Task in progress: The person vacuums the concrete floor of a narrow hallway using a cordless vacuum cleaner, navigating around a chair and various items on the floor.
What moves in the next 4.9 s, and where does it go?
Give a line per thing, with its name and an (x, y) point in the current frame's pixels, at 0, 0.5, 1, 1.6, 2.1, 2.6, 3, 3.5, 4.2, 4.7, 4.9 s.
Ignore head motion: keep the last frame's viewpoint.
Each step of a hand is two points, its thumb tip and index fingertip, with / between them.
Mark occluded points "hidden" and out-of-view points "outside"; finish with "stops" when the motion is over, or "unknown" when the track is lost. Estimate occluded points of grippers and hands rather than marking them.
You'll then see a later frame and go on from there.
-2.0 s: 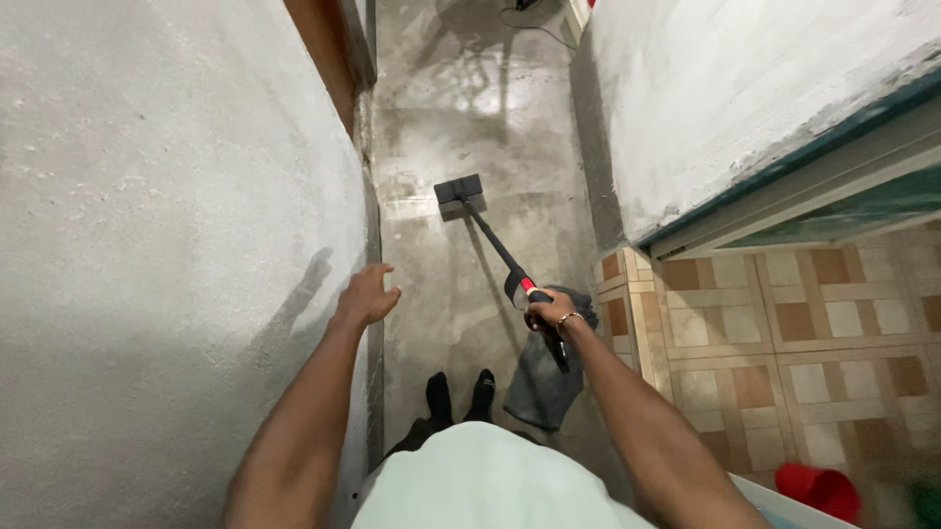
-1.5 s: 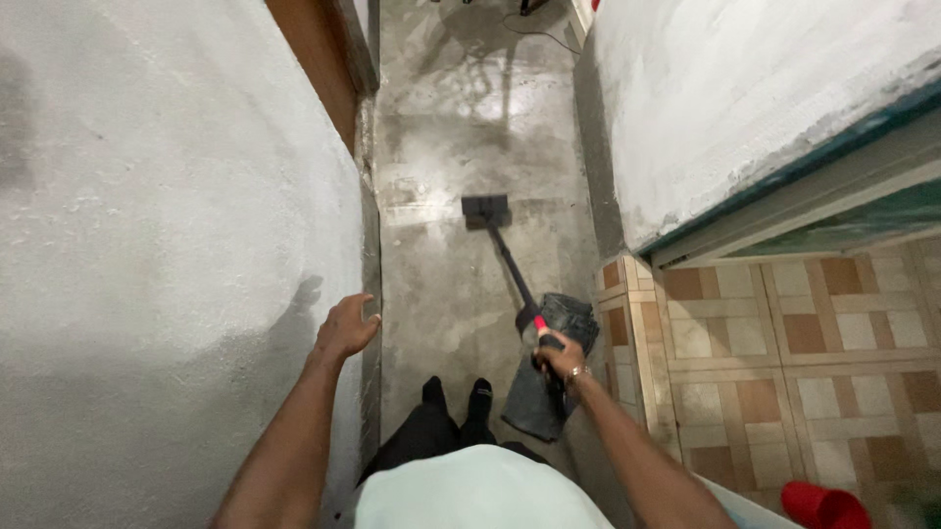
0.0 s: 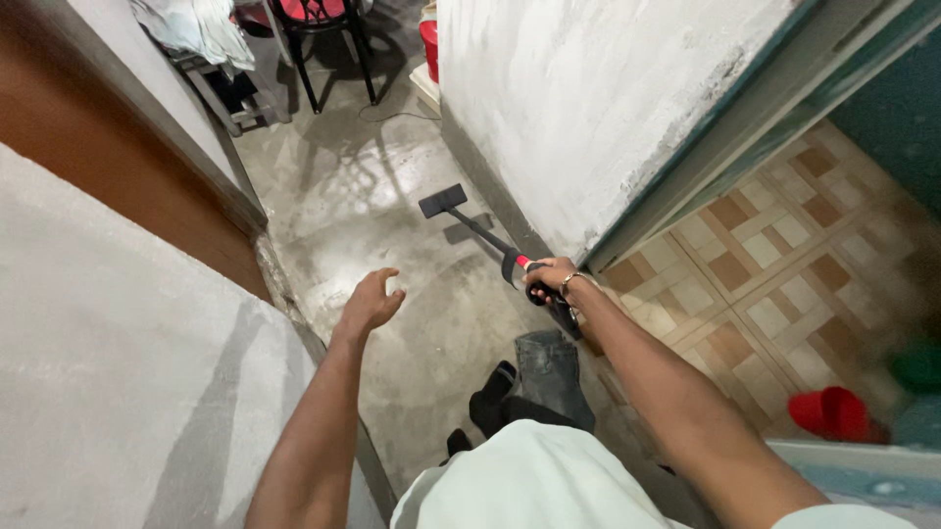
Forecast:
black and red cordless stick vacuum: (504, 248) (486, 210) (468, 141) (448, 109) (480, 165) (563, 305) (575, 342) (584, 365) (599, 372) (586, 373) (577, 382)
left hand: (401, 291)/(394, 270) (374, 226)/(366, 215) (354, 174)/(346, 166) (331, 152)/(324, 146) (361, 221)/(351, 213) (408, 374)/(399, 360) (414, 426)/(402, 407) (400, 449)/(389, 430) (401, 445)/(391, 425) (395, 470)/(385, 454) (381, 450)/(375, 436)
right hand: (524, 279)/(525, 273) (512, 239)/(511, 225) (493, 166)/(491, 158) (469, 130)/(467, 125) (507, 191)/(506, 185) (584, 335)/(581, 324) (587, 371)/(591, 368) (609, 410)/(604, 395) (629, 418)/(627, 399) (607, 399)/(602, 392) (605, 419)/(603, 407)

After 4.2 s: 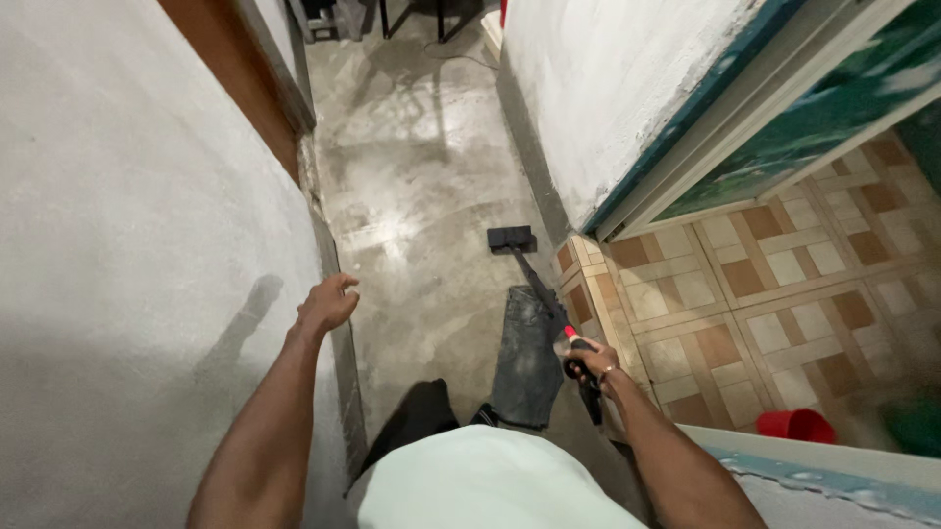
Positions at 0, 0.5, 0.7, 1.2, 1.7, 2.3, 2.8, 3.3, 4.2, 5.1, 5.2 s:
black and red cordless stick vacuum: (554, 309) (540, 301) (529, 307) (476, 279) (482, 249) (483, 244) (484, 248) (457, 231) (482, 260) (495, 303) (489, 303)
left hand: (354, 296)/(352, 282) (344, 322)/(340, 311) (336, 299)/(337, 291) (338, 292)/(340, 285) (324, 301)/(323, 296) (340, 289)/(337, 286) (328, 272)/(325, 271) (334, 275)/(329, 273) (322, 295)/(319, 291) (325, 322)/(323, 312) (322, 329)/(321, 320)
right hand: (566, 355)/(571, 341) (551, 328)/(549, 324) (543, 344)/(546, 337) (483, 311)/(488, 306) (501, 282)/(502, 272) (506, 276)/(506, 262) (510, 285)/(508, 269) (478, 261)/(476, 250) (515, 289)/(509, 275) (517, 350)/(519, 327) (511, 350)/(516, 327)

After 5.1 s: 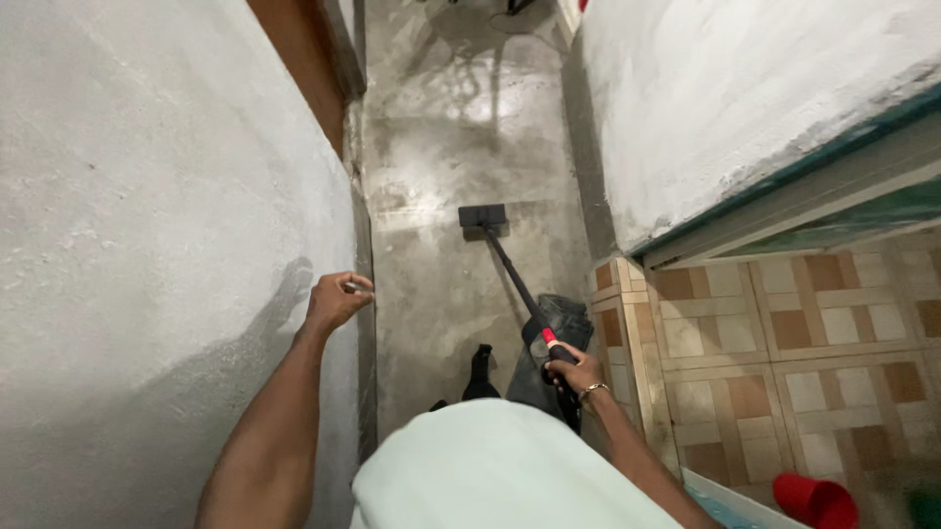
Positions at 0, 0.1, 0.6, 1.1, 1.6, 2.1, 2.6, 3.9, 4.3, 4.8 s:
black and red cordless stick vacuum: (535, 313) (528, 311) (538, 347) (571, 303) (597, 301) (605, 293) (600, 231) (516, 166) (490, 148) (457, 148)
left hand: (370, 297)/(369, 286) (366, 305)/(366, 294) (383, 340)/(381, 328) (374, 300)/(372, 290) (397, 277)/(392, 264) (406, 273)/(404, 263) (424, 202)/(421, 195) (379, 201)/(373, 192) (365, 188)/(356, 181) (364, 181)/(355, 176)
right hand: (548, 366)/(553, 342) (541, 364)/(549, 341) (541, 395)/(550, 377) (574, 343)/(577, 338) (602, 344)/(605, 330) (607, 335)/(609, 321) (604, 264)/(604, 255) (538, 196)/(538, 194) (513, 170)/(514, 172) (476, 166)/(477, 166)

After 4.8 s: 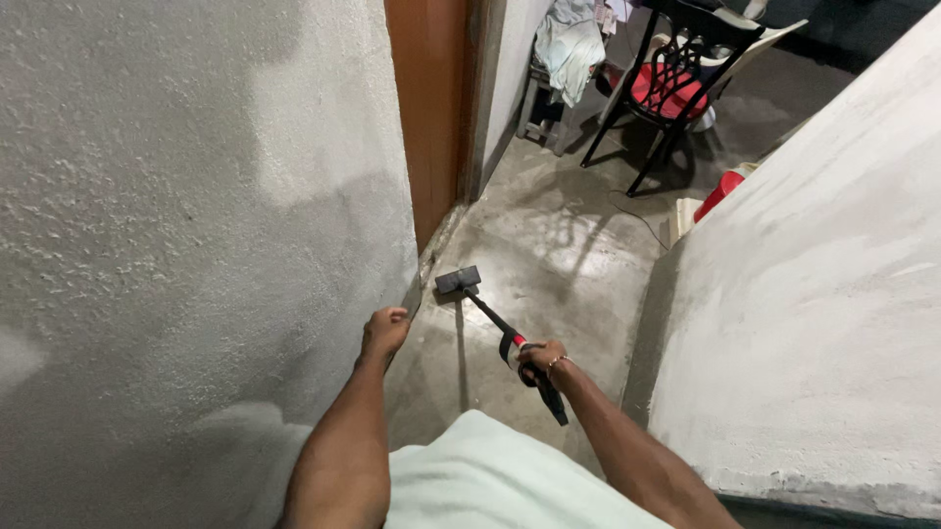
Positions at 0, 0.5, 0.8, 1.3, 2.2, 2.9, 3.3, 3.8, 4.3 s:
black and red cordless stick vacuum: (507, 329) (499, 347) (494, 359) (508, 371) (498, 354) (513, 375) (528, 393) (553, 399) (565, 410)
left hand: (405, 323)/(402, 314) (457, 340)/(458, 336) (450, 371)/(449, 365) (448, 369)/(445, 365) (428, 309)/(431, 312) (451, 315)/(453, 319) (433, 340)/(434, 341) (465, 344)/(466, 344) (445, 314)/(448, 309)
right hand: (518, 355)/(519, 354) (501, 370)/(506, 373) (493, 384)/(504, 399) (506, 397)/(531, 422) (499, 384)/(513, 401) (512, 405)/(528, 427) (517, 421)/(530, 442) (543, 425)/(548, 446) (558, 446)/(569, 466)

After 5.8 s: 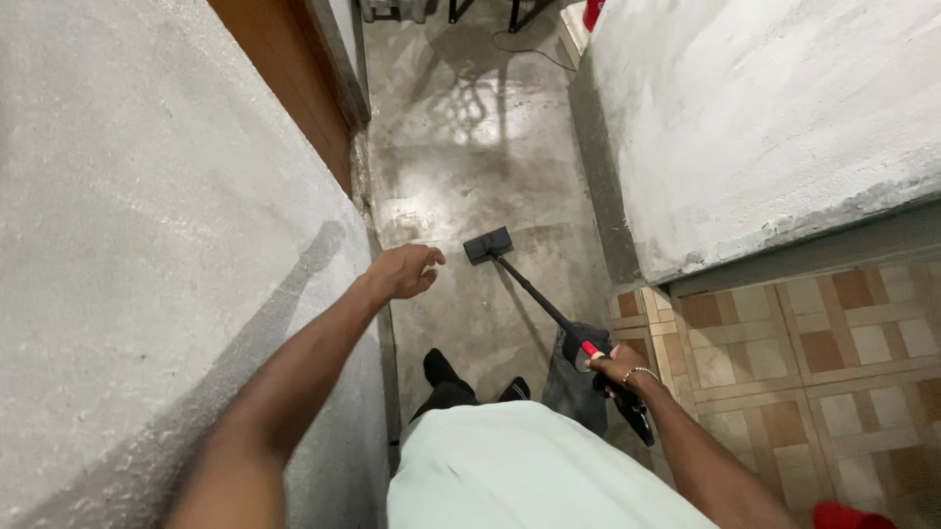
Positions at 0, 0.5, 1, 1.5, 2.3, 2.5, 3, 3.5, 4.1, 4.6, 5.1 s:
black and red cordless stick vacuum: (568, 326) (579, 330) (574, 307) (583, 352) (577, 375) (568, 334) (568, 315) (585, 315) (564, 311) (554, 328) (571, 339)
left hand: (429, 275)/(438, 261) (419, 281)/(424, 265) (450, 285)/(452, 268) (399, 323)/(398, 304) (387, 378)/(391, 356) (395, 358)/(399, 341) (423, 332)/(413, 327) (430, 345)/(427, 343) (425, 310)/(420, 307) (431, 297)/(430, 287) (430, 339)/(431, 323)
right hand: (588, 364)/(612, 360) (597, 365)/(617, 367) (589, 338)/(607, 343) (595, 387)/(618, 388) (593, 418)/(620, 417) (582, 368)/(606, 368) (586, 347)/(607, 342) (603, 346)/(622, 346) (583, 341)/(602, 346) (568, 359)/(590, 364) (582, 369)/(601, 379)

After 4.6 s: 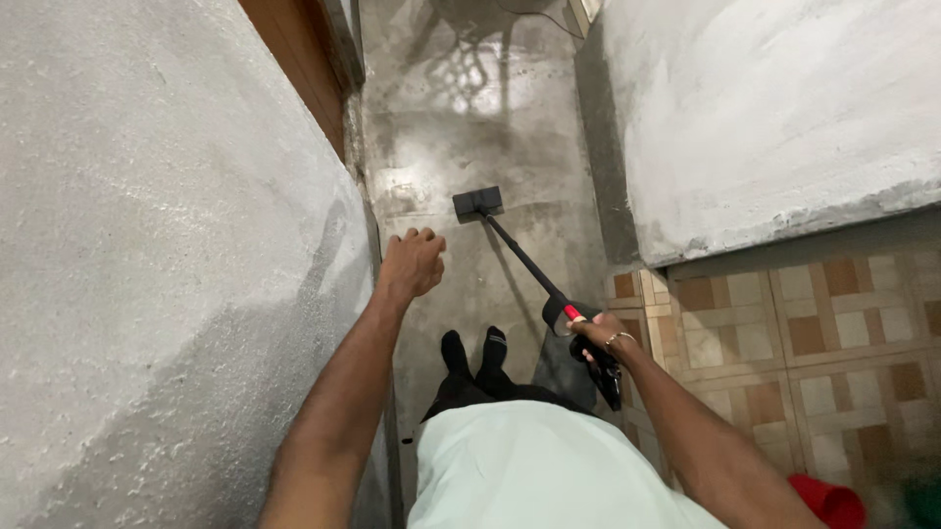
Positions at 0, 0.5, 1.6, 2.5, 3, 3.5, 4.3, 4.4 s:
black and red cordless stick vacuum: (556, 294) (572, 305) (609, 340) (568, 365) (588, 339) (583, 290) (584, 297) (588, 312)
left hand: (435, 260)/(434, 250) (432, 303)/(433, 287) (383, 323)/(386, 316) (397, 302)/(395, 321) (383, 303)/(395, 310) (453, 328)/(448, 325) (433, 279)/(431, 273) (432, 279)/(431, 271)
right hand: (569, 324)/(590, 330) (582, 335)/(600, 345) (626, 374)/(645, 372) (585, 403)/(607, 405) (605, 374)/(622, 382) (595, 318)/(614, 322) (602, 331)/(622, 334) (605, 348)/(624, 350)

